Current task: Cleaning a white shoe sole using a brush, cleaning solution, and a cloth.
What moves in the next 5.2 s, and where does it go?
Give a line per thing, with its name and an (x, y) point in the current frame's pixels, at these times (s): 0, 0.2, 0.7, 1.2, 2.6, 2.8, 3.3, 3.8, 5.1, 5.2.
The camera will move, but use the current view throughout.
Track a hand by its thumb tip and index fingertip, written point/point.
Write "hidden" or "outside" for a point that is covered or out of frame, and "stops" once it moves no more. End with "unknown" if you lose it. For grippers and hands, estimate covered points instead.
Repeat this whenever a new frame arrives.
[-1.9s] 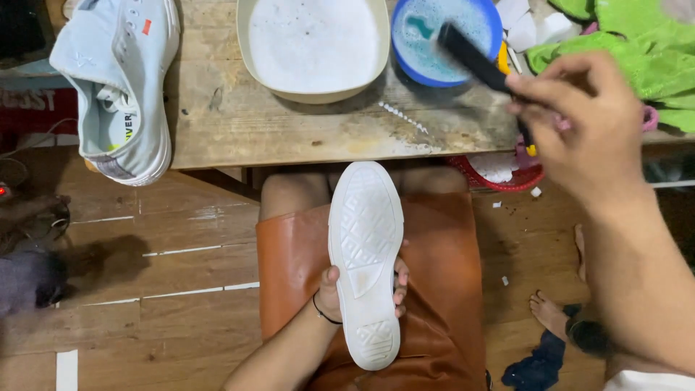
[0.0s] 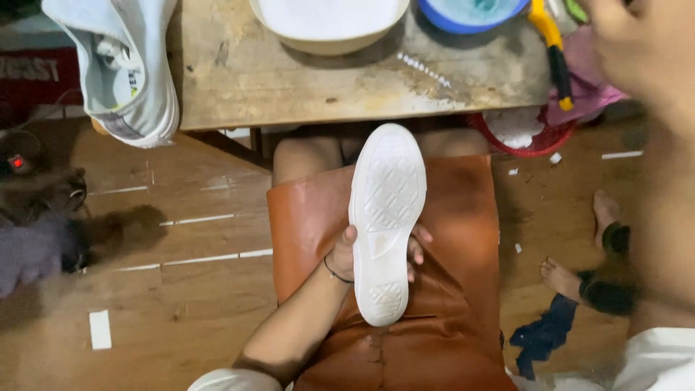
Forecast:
sneaker with white rubber sole: (384, 224) (386, 222) (400, 236) (394, 242) (403, 254) (403, 256) (405, 254) (405, 256) (374, 249) (374, 248)
black scrub brush with white bristles: hidden (499, 124) (426, 260) (409, 297) (430, 282) (438, 266) (443, 274) (445, 276) (448, 264) (444, 280)
left hand: (352, 231)/(418, 212) (345, 225)/(415, 216) (362, 223)/(427, 243) (368, 238)/(425, 246) (385, 229)/(426, 249) (390, 230)/(431, 246) (401, 254)/(429, 243) (404, 266)/(427, 237) (400, 323)/(383, 237) (398, 325)/(374, 231)
right hand: (580, 20)/(606, 32) (509, 114)/(498, 100) (402, 301)/(422, 256) (409, 317)/(418, 276) (415, 303)/(443, 260) (419, 299)/(454, 255) (428, 298)/(447, 251) (429, 300)/(449, 257) (425, 297)/(434, 265) (423, 303)/(433, 269)

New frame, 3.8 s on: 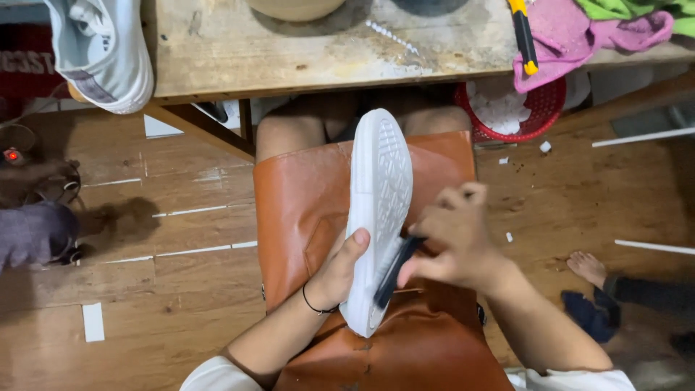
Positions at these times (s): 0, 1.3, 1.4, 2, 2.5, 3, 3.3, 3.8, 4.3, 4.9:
sneaker with white rubber sole: (377, 222) (350, 218) (347, 214) (356, 212) (364, 216) (368, 219) (373, 221) stops
black scrub brush with white bristles: (417, 241) (422, 233) (417, 248) (428, 217) (424, 222) (418, 229) (429, 210) (435, 209) (433, 204) (421, 240)
left hand: (374, 229)/(401, 205) (373, 287)/(360, 208) (368, 287)/(349, 201) (368, 273)/(367, 208) (361, 248)/(383, 208) (350, 221)/(385, 193) (365, 230)/(393, 199) (357, 224)/(389, 200) (353, 223)/(389, 198) (355, 233)/(384, 205)
right hand: (402, 266)/(423, 226) (399, 265)/(410, 236) (397, 270)/(409, 240) (404, 248)/(417, 220) (405, 241)/(424, 217) (401, 248)/(419, 213) (401, 244)/(422, 207) (403, 260)/(422, 218) (402, 260)/(423, 216) (407, 281)/(417, 234)

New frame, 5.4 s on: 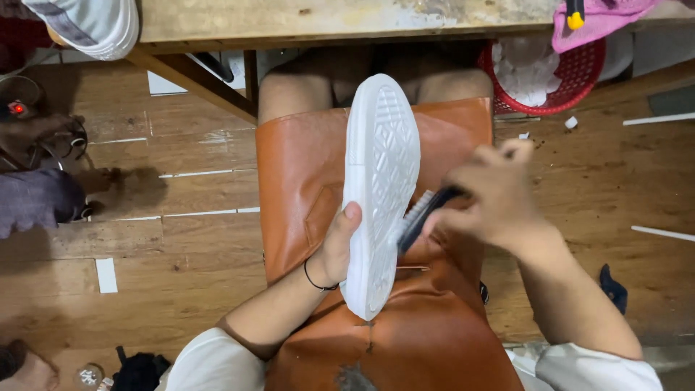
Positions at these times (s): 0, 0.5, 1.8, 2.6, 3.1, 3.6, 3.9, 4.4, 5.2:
sneaker with white rubber sole: (378, 198) (379, 204) (357, 187) (350, 183) (350, 182) (349, 178) (347, 178) (352, 171) (360, 180)
black scrub brush with white bristles: (446, 193) (451, 185) outside outside outside outside outside (503, 30) (380, 213)
left hand: (364, 206)/(396, 173) (364, 205)/(404, 172) (314, 170)/(385, 159) (308, 163)/(377, 164) (310, 160)/(378, 163) (312, 157)/(376, 157) (308, 157)/(373, 154) (306, 152)/(371, 153) (336, 155)/(384, 153)
right hand: (410, 255)/(433, 211) (407, 237)/(434, 192) outside outside outside outside outside (527, 72)/(529, 35) (368, 211)/(394, 199)

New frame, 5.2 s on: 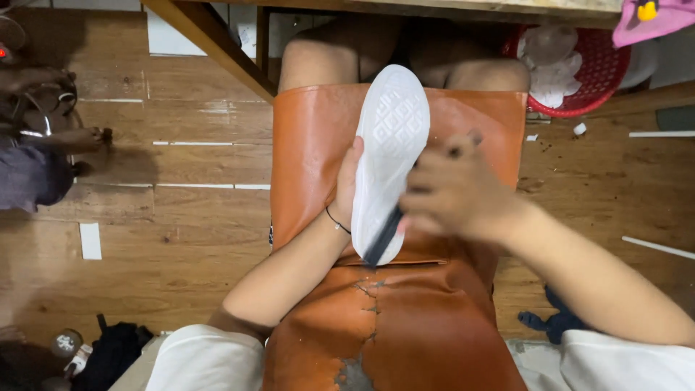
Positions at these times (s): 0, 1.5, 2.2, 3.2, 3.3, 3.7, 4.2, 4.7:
sneaker with white rubber sole: (387, 165) (385, 160) (386, 160) (382, 159) (384, 159) (383, 153) stops
black scrub brush with white bristles: (408, 202) (430, 166) (419, 190) (417, 200) (437, 167) (420, 202) (419, 203) (404, 205)
left hand: (365, 136)/(415, 139) (365, 125)/(409, 126) (371, 116)/(414, 128) (363, 114)/(402, 127) (364, 114)/(404, 123) (363, 114)/(400, 130) (356, 108)/(395, 128) (363, 112)/(399, 124)
right hand: (397, 199)/(424, 188) (409, 195)/(420, 170) (401, 231)/(413, 199) (405, 223)/(416, 201) (413, 194)/(427, 164) (406, 223)/(424, 196) (409, 217)/(425, 195) (394, 216)/(401, 192)

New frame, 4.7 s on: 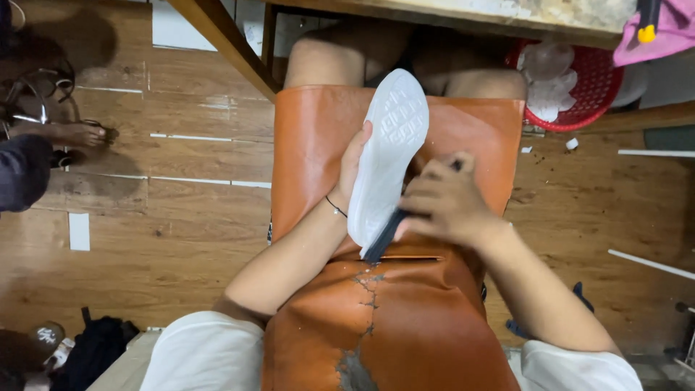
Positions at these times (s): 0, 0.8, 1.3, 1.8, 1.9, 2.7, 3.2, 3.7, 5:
black scrub brush with white bristles: (405, 211) (409, 199) (428, 177) (435, 170) (434, 171) (453, 159) (440, 168) (444, 170) (433, 187)
left hand: (370, 119)/(404, 132) (374, 125)/(414, 129) (364, 136)/(403, 131) (364, 133)/(402, 134) (354, 135)/(394, 130) (350, 130)/(396, 127) (351, 130)/(398, 127) (349, 136)/(393, 127) (350, 141)/(395, 133)
right hand: (396, 221)/(403, 199) (395, 210)/(407, 187) (411, 178)/(429, 165) (418, 176)/(436, 161) (411, 181)/(430, 165) (420, 170)/(439, 157) (410, 180)/(429, 163) (411, 178)/(430, 164) (419, 185)/(435, 176)

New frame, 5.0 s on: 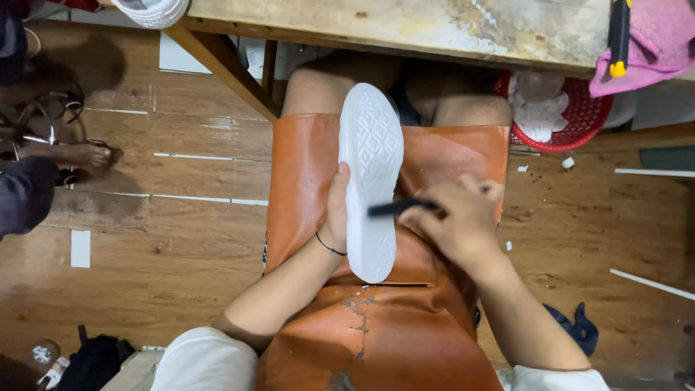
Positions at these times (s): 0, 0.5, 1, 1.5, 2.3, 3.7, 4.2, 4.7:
black scrub brush with white bristles: (424, 203) (422, 194) (410, 205) (400, 211) (429, 197) (432, 208) (405, 208) (390, 232)
left hand: (341, 158)/(386, 150) (336, 145)/(381, 139) (351, 140)/(392, 140) (351, 142)/(398, 152) (352, 149)/(394, 148) (360, 153)/(399, 152) (346, 138)/(393, 144) (352, 139)/(388, 146)
right hand: (409, 201)/(425, 192) (401, 207)/(416, 191) (392, 216)/(405, 195) (392, 210)/(401, 194) (407, 202)/(425, 189) (412, 216)/(428, 198) (389, 213)/(401, 196) (385, 228)/(391, 220)

